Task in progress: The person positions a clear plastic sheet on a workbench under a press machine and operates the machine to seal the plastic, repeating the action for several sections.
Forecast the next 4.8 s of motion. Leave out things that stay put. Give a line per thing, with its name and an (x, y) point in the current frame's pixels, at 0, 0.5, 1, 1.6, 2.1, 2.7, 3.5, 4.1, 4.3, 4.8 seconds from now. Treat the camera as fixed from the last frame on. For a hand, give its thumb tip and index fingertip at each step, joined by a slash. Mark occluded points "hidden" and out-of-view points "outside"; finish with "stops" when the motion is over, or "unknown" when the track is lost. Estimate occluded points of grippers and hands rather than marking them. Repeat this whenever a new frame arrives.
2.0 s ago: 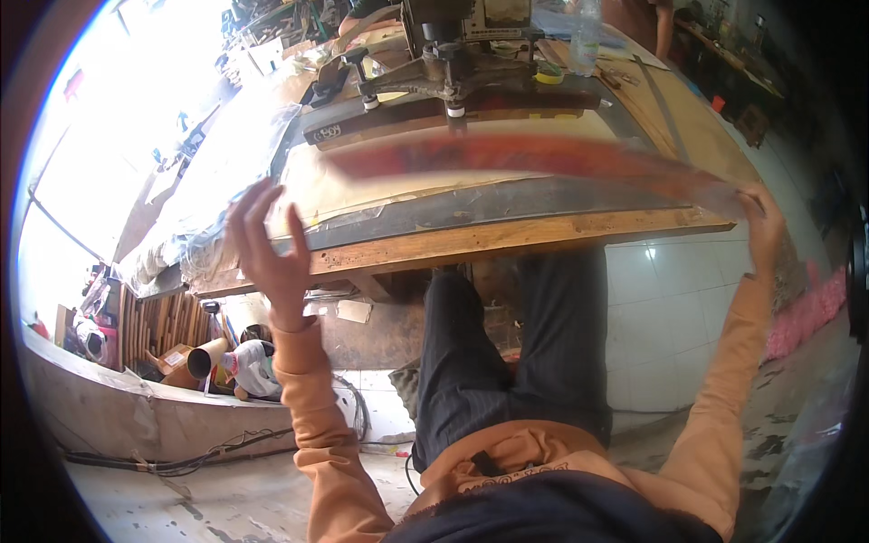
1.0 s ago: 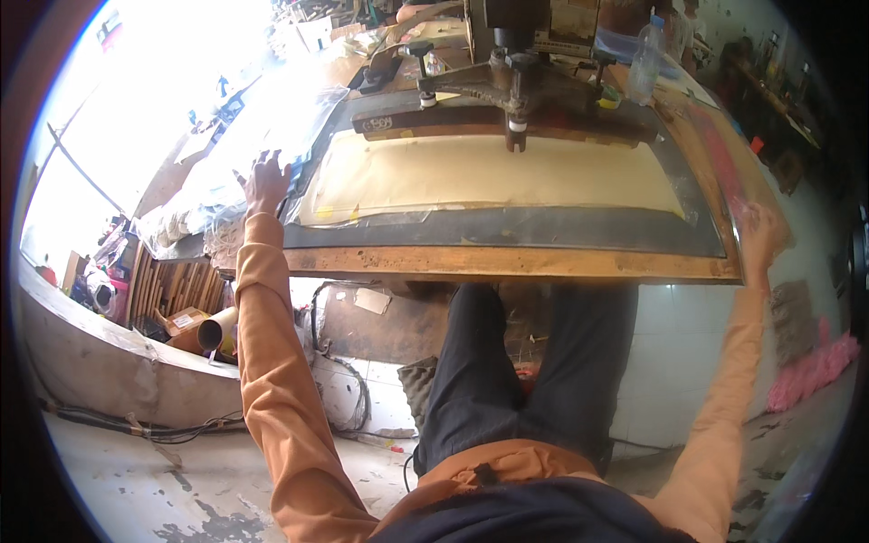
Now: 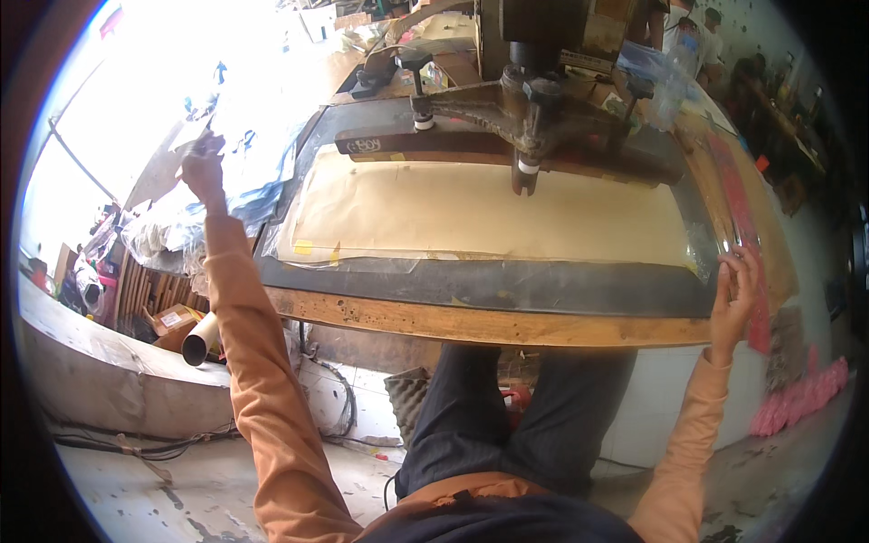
clear plastic sheet: (251, 115) (483, 236) (543, 358) (554, 355) (542, 358) (545, 355) (537, 354) (565, 331) (558, 336) (557, 332)
left hand: (210, 142)/(211, 130) (565, 396)/(561, 381) (551, 374)/(569, 333) (498, 310)/(506, 289) (500, 314)/(496, 298) (473, 333)/(468, 304) (465, 336)/(437, 306) (458, 414)/(455, 388) (463, 401)/(466, 370) (472, 387)/(481, 363)
right hand: (725, 265)/(721, 258) (584, 478)/(631, 328) (685, 326)/(665, 300) (677, 277)/(675, 258) (602, 314)/(594, 297) (620, 325)/(612, 309) (621, 314)/(614, 299) (675, 279)/(671, 268) (674, 275)/(671, 262) (581, 355)/(588, 316)

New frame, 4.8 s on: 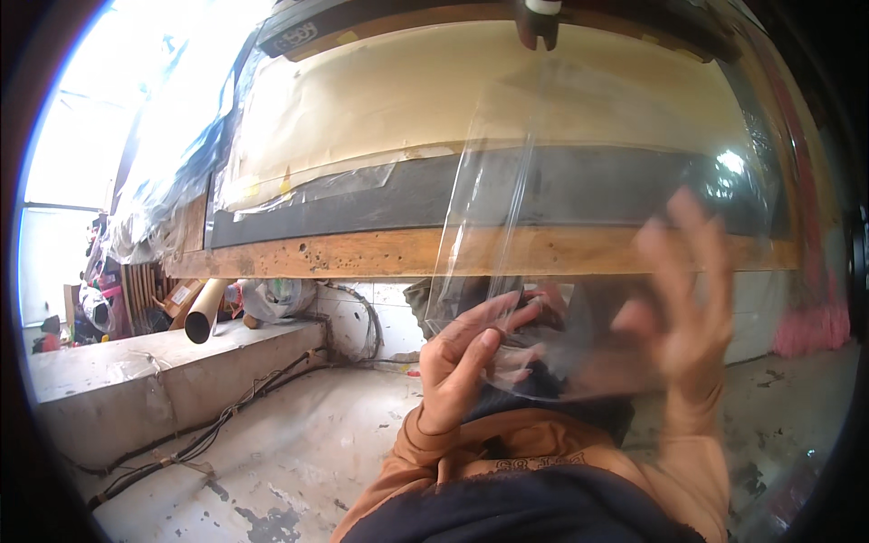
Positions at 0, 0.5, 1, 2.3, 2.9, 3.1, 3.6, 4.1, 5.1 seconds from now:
clear plastic sheet: (591, 238) (562, 222) (564, 219) (576, 182) (576, 182) (576, 182) (576, 187) (579, 162) (556, 145)
left hand: (490, 334)/(499, 293) (495, 398)/(457, 277) (505, 378)/(452, 277) (550, 280)/(542, 268) (533, 279)/(516, 267) (459, 296)/(430, 286) (456, 317)/(443, 264) (410, 279)/(405, 290) (488, 228)/(430, 181)
right hand: (638, 291)/(647, 234) (602, 363)/(603, 304) (611, 364)/(616, 299) (498, 336)/(495, 327) (492, 344)/(482, 334) (528, 382)/(516, 379) (706, 313)/(711, 303) (767, 228)/(781, 207) (720, 165)/(729, 135)

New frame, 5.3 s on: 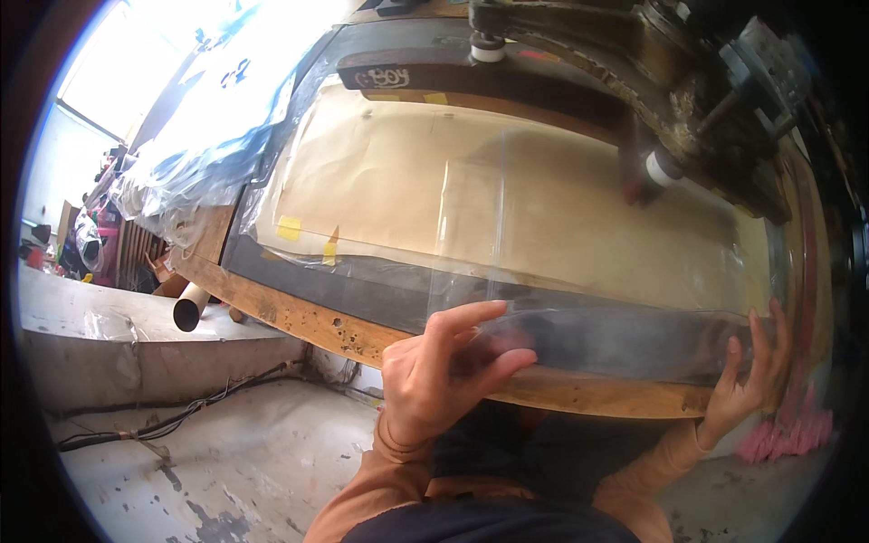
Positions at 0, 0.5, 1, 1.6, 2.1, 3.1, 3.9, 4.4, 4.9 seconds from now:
clear plastic sheet: (604, 271) (596, 272) (597, 274) (595, 273) (589, 287) (594, 291) (606, 280) (601, 272) (597, 268)
left hand: (525, 348)/(490, 304) (520, 344)/(484, 316) (529, 368)/(521, 325) (520, 359)/(524, 374) (518, 397)/(521, 413) (505, 399)/(503, 412) (468, 331)/(444, 313) (436, 297)/(437, 292) (451, 295)/(450, 299)
right hand: (737, 333)/(751, 313) (739, 353)/(749, 358) (701, 379)/(734, 374) (692, 359)/(728, 331) (694, 357)/(729, 327) unknown

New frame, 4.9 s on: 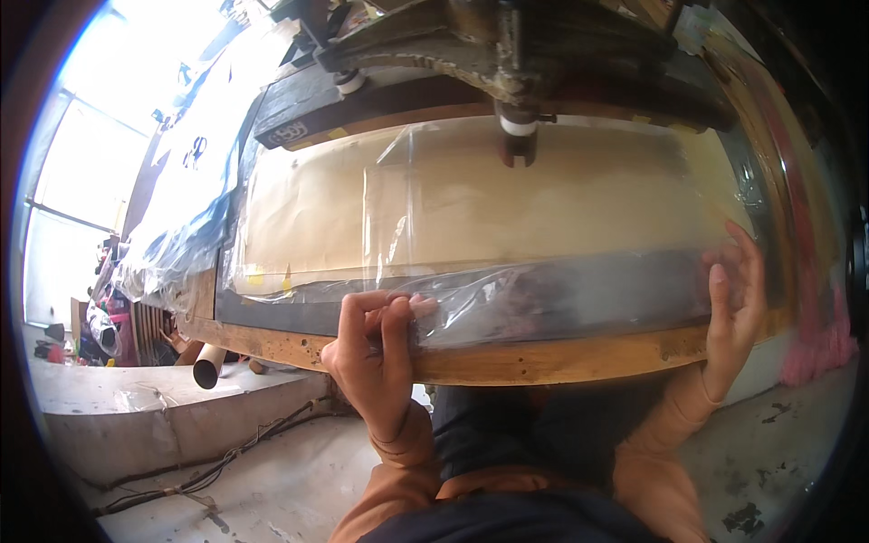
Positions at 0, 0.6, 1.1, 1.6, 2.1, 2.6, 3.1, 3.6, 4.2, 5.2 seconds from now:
clear plastic sheet: (543, 238) (552, 235) (547, 236) (548, 241) (546, 240) (552, 246) (543, 261) (555, 266) (554, 255) (553, 262)
black-handled scissors: (196, 151) (196, 151) (196, 151) (196, 151) (196, 151) (196, 151) (196, 151) (196, 151) (196, 151) (173, 173)
left hand: (387, 300)/(390, 304) (393, 299)/(390, 289) (381, 303)/(377, 292) (381, 302)/(377, 291) (383, 302)/(388, 296) (423, 307)/(417, 300) (444, 386)/(445, 401) (474, 401)/(474, 380) (217, 213)/(202, 194) (182, 184)/(188, 184)
right hand: (716, 264)/(730, 225) (716, 262)/(731, 225) (707, 263)/(728, 227) (716, 266)/(740, 252) (722, 265)/(749, 230) (694, 298)/(738, 236) (711, 350)/(714, 354) (726, 350)/(717, 335) (738, 360)/(729, 348) (736, 373)/(727, 367)

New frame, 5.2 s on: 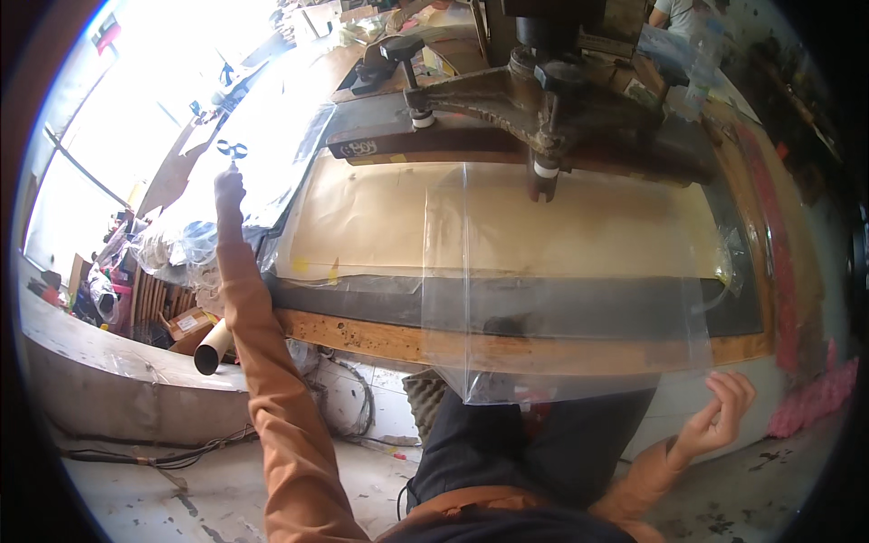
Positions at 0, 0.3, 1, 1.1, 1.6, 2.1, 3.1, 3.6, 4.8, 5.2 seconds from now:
clear plastic sheet: (563, 285) (563, 285) (590, 285) (589, 280) (605, 306) stops
black-handled scissors: (232, 153) (209, 328) (590, 336) (720, 283) (775, 281) hidden hidden hidden hidden hidden
clear plastic sheet: hidden hidden hidden hidden hidden (262, 181) (472, 317) (485, 318) (454, 311) (453, 341)
left hand: (241, 164)/(245, 168) (309, 356)/(306, 334) (519, 427)/(541, 393) (501, 414)/(524, 387) (373, 363)/(374, 337) (257, 231)/(259, 220) (547, 453)/(565, 436) (571, 446)/(568, 407) (541, 454)/(559, 434) (516, 518)/(543, 513)
right hand: (721, 389)/(712, 382) (636, 428)/(626, 422) (715, 409)/(682, 425) (761, 392)/(737, 401) (786, 289)/(781, 290) (771, 317)/(780, 298) (604, 400)/(602, 372) (606, 413)/(592, 382) (583, 416)/(583, 376) (565, 424)/(546, 379)

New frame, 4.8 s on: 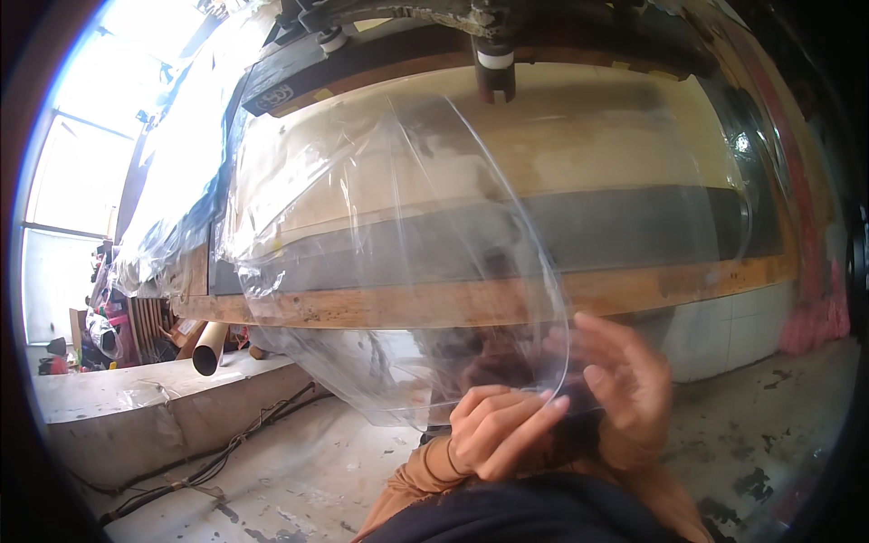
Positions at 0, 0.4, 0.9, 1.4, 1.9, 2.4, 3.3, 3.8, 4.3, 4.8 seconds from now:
clear plastic sheet: (591, 224) (591, 224) (591, 224) (591, 224) (591, 224) (602, 231) (293, 138) (162, 130) (159, 174) (159, 174)
clear plastic sheet: (407, 265) (416, 297) (404, 303) (405, 307) (414, 318) (412, 325) (413, 342) (404, 339) (438, 304) (521, 225)
left hand: (541, 416)/(559, 396) (527, 483)/(554, 478) (473, 340)/(511, 355) (469, 333)/(478, 356) (444, 298)/(431, 334) (440, 292)/(422, 323) (423, 287)/(429, 261) (423, 292)/(425, 270) (431, 298)/(427, 280) (295, 201)/(320, 145)
right hand: (585, 371)/(579, 320) (566, 379)/(533, 331) (562, 385)/(525, 334) (569, 372)/(531, 318) (714, 286)/(732, 255) (713, 292)/(738, 274) unknown

